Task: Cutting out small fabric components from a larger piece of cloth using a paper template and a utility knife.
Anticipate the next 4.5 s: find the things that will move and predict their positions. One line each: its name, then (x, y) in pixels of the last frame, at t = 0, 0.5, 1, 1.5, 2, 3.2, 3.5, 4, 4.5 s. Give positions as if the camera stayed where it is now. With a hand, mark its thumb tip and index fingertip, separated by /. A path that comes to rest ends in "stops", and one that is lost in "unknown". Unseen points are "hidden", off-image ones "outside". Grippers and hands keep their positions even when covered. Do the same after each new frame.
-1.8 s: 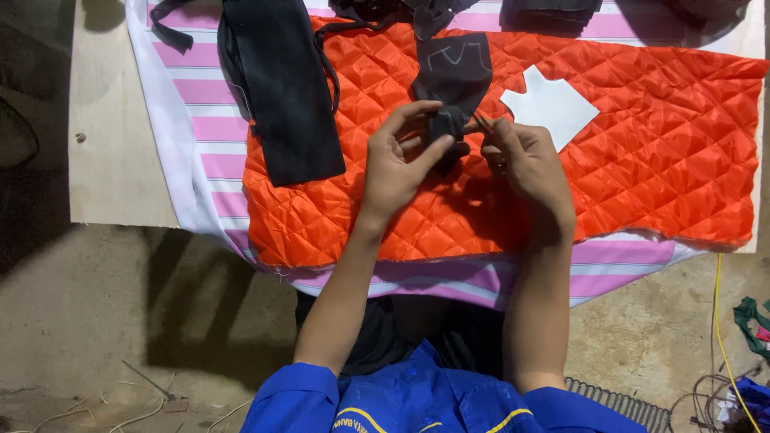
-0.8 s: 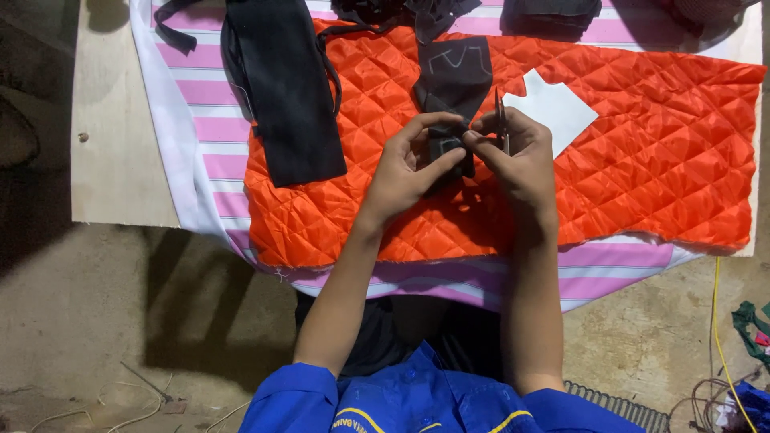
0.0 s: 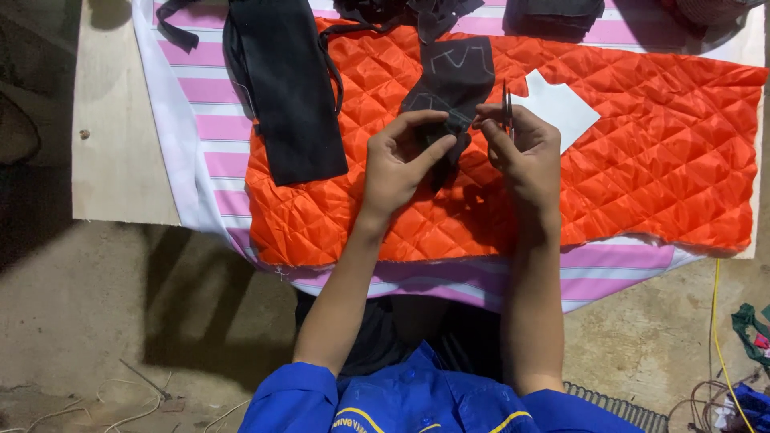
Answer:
small metal thread snips: (508, 111) (471, 127) (461, 133) (460, 132) (459, 129) (465, 126) (464, 137) (482, 157) (469, 153)
left hand: (458, 141)/(450, 113) (454, 135)/(433, 96) (454, 138)/(433, 93) (464, 144)/(442, 98) (463, 143)/(444, 97) (454, 128)/(441, 95) (455, 136)/(445, 104) (442, 131)/(441, 114) (459, 160)/(457, 124)
right hand: (481, 122)/(480, 111) (485, 134)/(462, 128) (479, 141)/(463, 135) (473, 140)/(460, 132) (472, 139)/(459, 131) (475, 133)/(460, 126) (480, 142)/(466, 136) (501, 159)/(482, 158) (485, 160)/(470, 159)

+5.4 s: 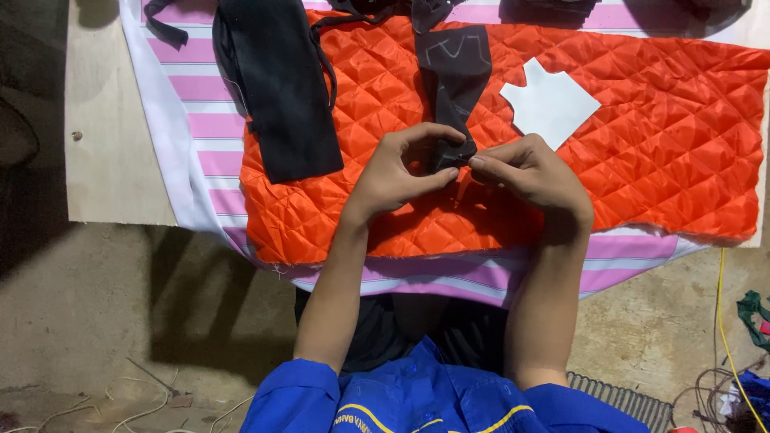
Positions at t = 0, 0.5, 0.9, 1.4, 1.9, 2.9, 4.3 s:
small metal thread snips: (466, 159) (467, 158) (472, 147) (489, 128) (519, 115) (497, 96) (461, 130)
left hand: (459, 177)/(462, 135) (460, 179)/(466, 133) (455, 154)/(447, 98) (464, 173)/(445, 92) (470, 170)/(444, 95) (441, 124)/(433, 100) (454, 135)/(444, 98)
right hand: (480, 166)/(466, 166) (478, 166)/(463, 165) (490, 143)/(473, 158) (456, 143)/(457, 124) (476, 117)/(481, 115) (493, 108)/(472, 104) (470, 133)/(466, 167)

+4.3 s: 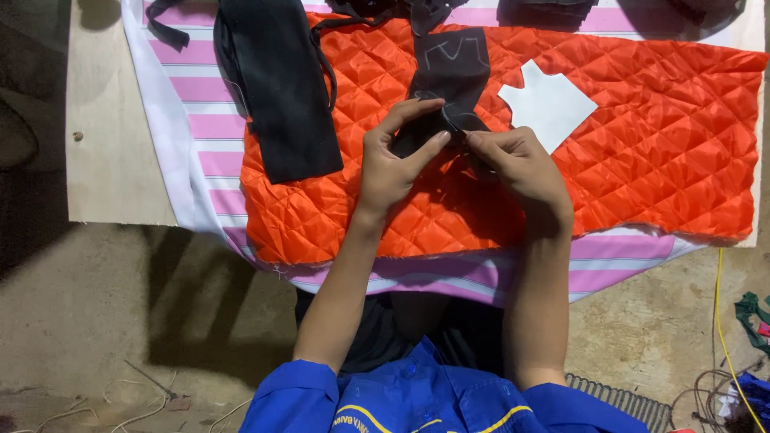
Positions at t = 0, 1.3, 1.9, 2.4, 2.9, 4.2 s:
right hand: (469, 135)/(465, 169) (472, 139)/(466, 167) (470, 135)/(458, 157) (473, 139)/(457, 152) (472, 135)/(456, 147) (461, 127)/(467, 170)

